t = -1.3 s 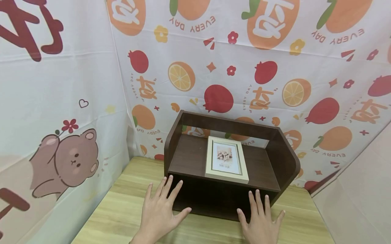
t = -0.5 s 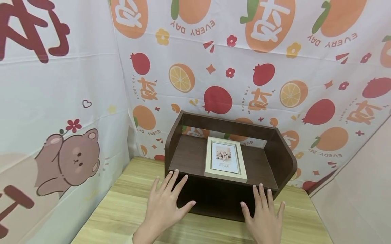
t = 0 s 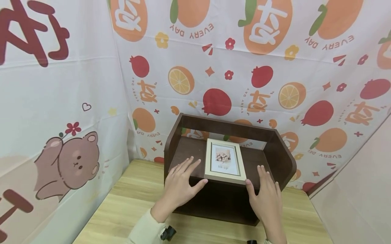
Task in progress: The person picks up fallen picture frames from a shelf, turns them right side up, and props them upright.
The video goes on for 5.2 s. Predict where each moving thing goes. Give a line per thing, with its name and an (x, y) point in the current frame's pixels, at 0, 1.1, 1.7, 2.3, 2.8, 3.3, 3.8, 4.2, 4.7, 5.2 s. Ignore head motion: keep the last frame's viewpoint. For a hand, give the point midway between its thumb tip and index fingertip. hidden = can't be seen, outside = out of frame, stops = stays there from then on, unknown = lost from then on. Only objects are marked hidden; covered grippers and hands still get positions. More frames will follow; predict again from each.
cream picture frame with flower photo: (224, 160) (225, 160) (225, 159) (224, 158) (225, 157) (226, 156) (226, 155) (227, 152) (228, 150) (230, 149)
left hand: (193, 172) (199, 159) (199, 160) (199, 162) (199, 161) (198, 160) (198, 160) (199, 158) stops
right hand: (243, 174) (233, 166) (232, 169) (233, 170) (233, 170) (234, 169) (233, 170) (233, 168) stops

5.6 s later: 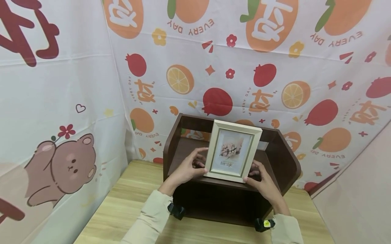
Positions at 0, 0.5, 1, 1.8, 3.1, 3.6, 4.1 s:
left hand: (198, 160) (197, 162) (197, 165) (200, 167) (208, 169) stops
right hand: (237, 170) (236, 174) (234, 176) (235, 171) (237, 166) (237, 164) (239, 161)

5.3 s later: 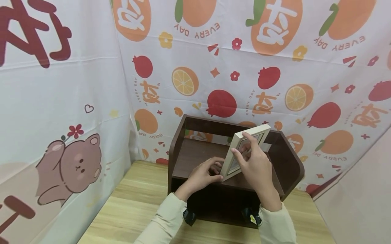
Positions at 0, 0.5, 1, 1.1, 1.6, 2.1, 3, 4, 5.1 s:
cream picture frame with flower photo: (243, 152) (244, 153) (247, 153) (248, 153) (253, 154) (261, 155) (265, 154) (265, 154) (257, 155)
left hand: (215, 170) (217, 171) (222, 173) (223, 174) (230, 175) (239, 177) (248, 178) (247, 177) (225, 174)
right hand: (228, 142) (229, 140) (236, 143) (237, 143) (249, 145) (258, 146) (264, 147) (266, 148) (251, 148)

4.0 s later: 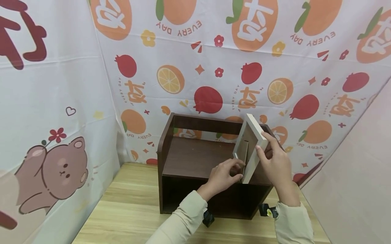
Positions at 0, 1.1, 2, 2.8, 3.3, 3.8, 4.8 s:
cream picture frame with flower photo: (250, 147) (243, 148) (238, 147) stops
left hand: (234, 171) (214, 169) (210, 167) (208, 162) (208, 157) (208, 156) (222, 168)
right hand: (251, 140) (236, 141) (227, 142) (226, 138) (224, 134) stops

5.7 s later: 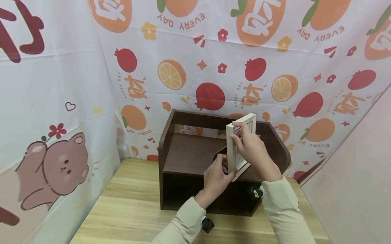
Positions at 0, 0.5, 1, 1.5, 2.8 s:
cream picture frame with flower photo: (241, 147) (240, 148) (237, 149) (234, 148) (229, 146)
left hand: (223, 164) (218, 164) (211, 163) (206, 161) (199, 155)
right hand: (222, 129) (225, 126) (231, 123) (240, 125) (237, 123)

